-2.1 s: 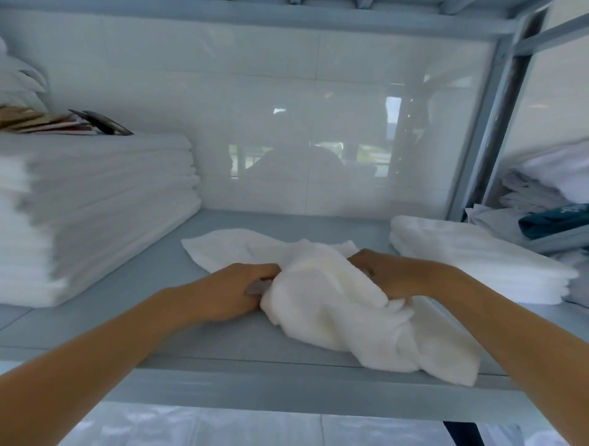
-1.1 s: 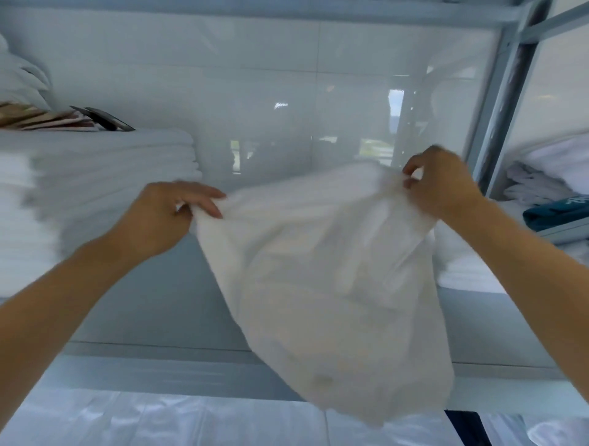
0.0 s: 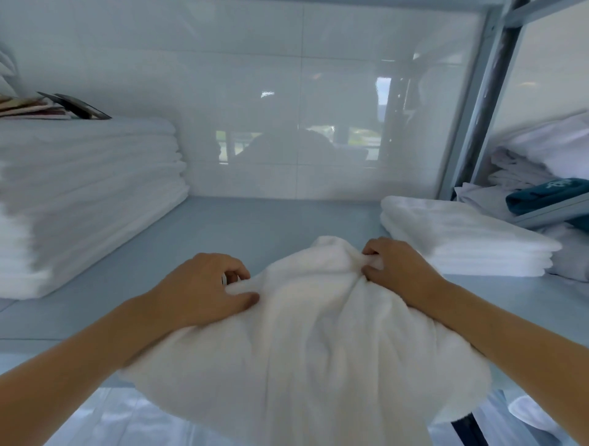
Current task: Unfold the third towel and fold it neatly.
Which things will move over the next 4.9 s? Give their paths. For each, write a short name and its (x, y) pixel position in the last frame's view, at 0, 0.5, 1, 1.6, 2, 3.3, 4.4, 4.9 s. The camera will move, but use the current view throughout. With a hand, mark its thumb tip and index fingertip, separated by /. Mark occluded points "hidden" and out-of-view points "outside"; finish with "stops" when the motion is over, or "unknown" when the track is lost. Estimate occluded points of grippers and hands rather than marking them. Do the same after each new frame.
white towel: (322, 354) (309, 310) (317, 349) (312, 363) (300, 366) (295, 354) (301, 377) (293, 355)
left hand: (257, 295)/(248, 286) (216, 194)/(221, 179) (226, 295)/(228, 267) (211, 310)/(226, 288) (218, 269)/(225, 251) (197, 253)/(203, 244) (196, 322)/(208, 286) (220, 265)/(216, 246)
right hand: (365, 268)/(363, 260) (376, 188)/(364, 169) (358, 278)/(348, 264) (381, 309)/(374, 286) (340, 258)/(345, 242) (335, 254)/(339, 236) (363, 284)/(351, 256) (338, 240)/(339, 224)

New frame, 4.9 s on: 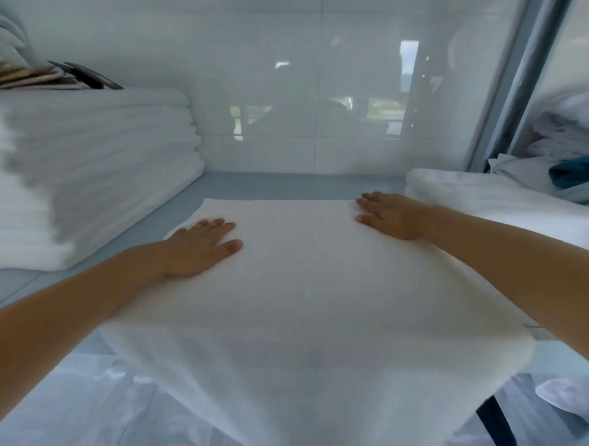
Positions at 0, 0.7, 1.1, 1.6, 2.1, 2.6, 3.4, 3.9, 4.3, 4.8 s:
white towel: (313, 331) (309, 328) (304, 315) (299, 312) (284, 330) (258, 348) (273, 374) outside hidden hidden
left hand: (239, 241)/(234, 222) (235, 262)/(241, 240) (228, 272)/(238, 244) (235, 237)/(240, 220) (238, 244)/(243, 227) (213, 328)/(233, 273) (141, 338)/(151, 312) outside unknown
right hand: (360, 216)/(361, 199) (369, 270)/(356, 241) (355, 247)/(345, 225) (341, 222)/(342, 206) (297, 287)/(287, 257) (292, 321)/(285, 271) (421, 351)/(402, 310) outside unknown

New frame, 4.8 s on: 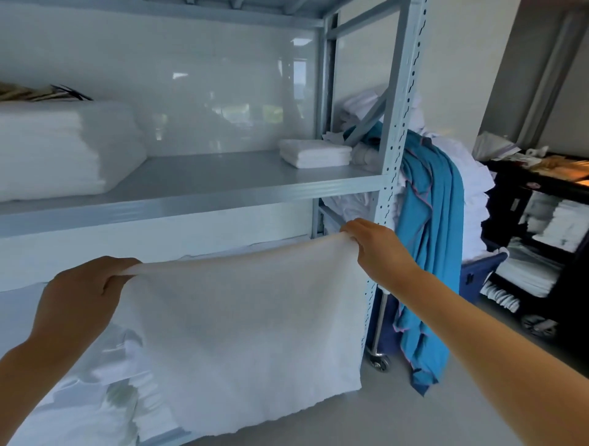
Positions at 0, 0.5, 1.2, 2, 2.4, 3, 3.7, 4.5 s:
white towel: (253, 326) (237, 363) (250, 245) (229, 199) (222, 202) (225, 202) (219, 187) (218, 185)
left hand: (114, 272)/(138, 264) (102, 281)/(124, 278) (148, 218)/(166, 211) (142, 165)/(157, 147) (152, 167)/(164, 157) (201, 173)/(203, 173) (195, 183)/(199, 177) (194, 168)/(195, 165)
right hand: (366, 241)/(344, 233) (371, 248)/(347, 241) (334, 190)/(318, 187) (293, 149)/(280, 144) (273, 157)/(265, 153) (257, 165)/(254, 166) (246, 180)/(240, 172) (235, 164)/(235, 161)

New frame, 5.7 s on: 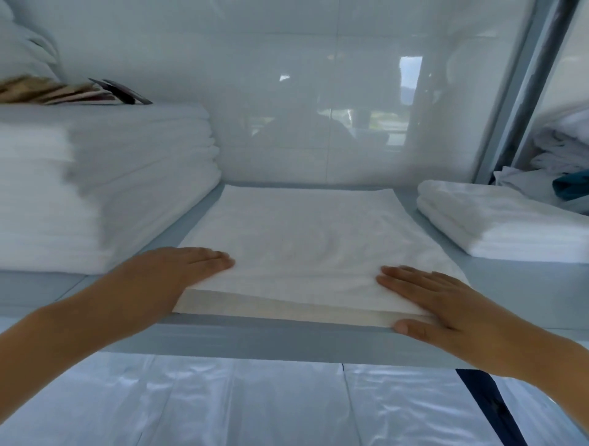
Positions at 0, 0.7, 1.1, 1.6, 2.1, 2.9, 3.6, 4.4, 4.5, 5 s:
white towel: (308, 250) (313, 253) (314, 252) (310, 259) (310, 263) (314, 282) (347, 341) (318, 342) (318, 347) (317, 376)
right hand: (399, 323)/(380, 272) (423, 316)/(402, 278) (343, 262)/(331, 240) (365, 263)/(358, 239) (389, 286)/(374, 252) (371, 248)/(370, 229) (463, 347)/(433, 294) (438, 355)/(421, 295) (439, 352)/(426, 299) (563, 442)/(495, 386)

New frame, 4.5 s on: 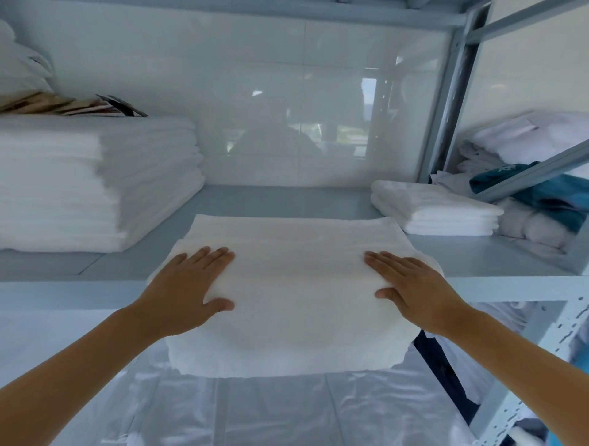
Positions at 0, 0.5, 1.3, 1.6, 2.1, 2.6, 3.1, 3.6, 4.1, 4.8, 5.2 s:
white towel: (294, 292) (294, 303) outside outside (324, 327) (291, 251) (288, 234) (286, 229) stops
left hand: (233, 299)/(230, 251) (174, 319)/(193, 291) outside outside (192, 293)/(206, 278) (195, 206)/(210, 189) (254, 216)/(258, 204) (274, 247)/(280, 233) (186, 228)/(201, 222) (157, 274)/(195, 245) (275, 227)/(275, 216)
right hand: (377, 289)/(369, 257) (446, 328)/(407, 299) outside outside (454, 270)/(433, 260) (385, 210)/(370, 200) (323, 214)/(319, 210) (313, 249)/(296, 231) (358, 236)/(336, 226) (395, 254)/(362, 232) (291, 236)/(285, 220)

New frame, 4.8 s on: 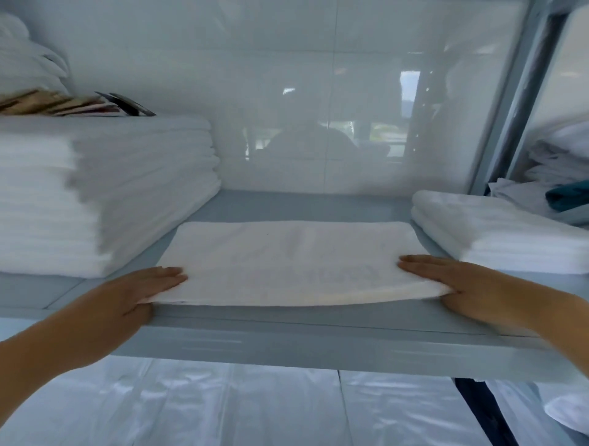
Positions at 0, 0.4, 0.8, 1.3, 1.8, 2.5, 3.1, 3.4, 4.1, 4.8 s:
white towel: (296, 263) (297, 261) (292, 257) (287, 258) (292, 277) (301, 302) (293, 312) (278, 341) (286, 362) outside
left hand: (140, 308)/(185, 276) (286, 257)/(289, 238) (227, 235)/(215, 223) (226, 227)/(225, 213) (249, 230)/(247, 249) (260, 243)/(269, 229) (272, 273)/(270, 244) (258, 308)/(263, 263) (253, 354)/(252, 289) outside
right hand: (447, 297)/(401, 264) (306, 270)/(301, 244) (322, 254)/(315, 234) (314, 231)/(326, 218) (331, 250)/(336, 226) (307, 269)/(298, 240) (292, 274)/(293, 243) (284, 305)/(287, 262) (300, 369)/(296, 291) outside/(223, 397)

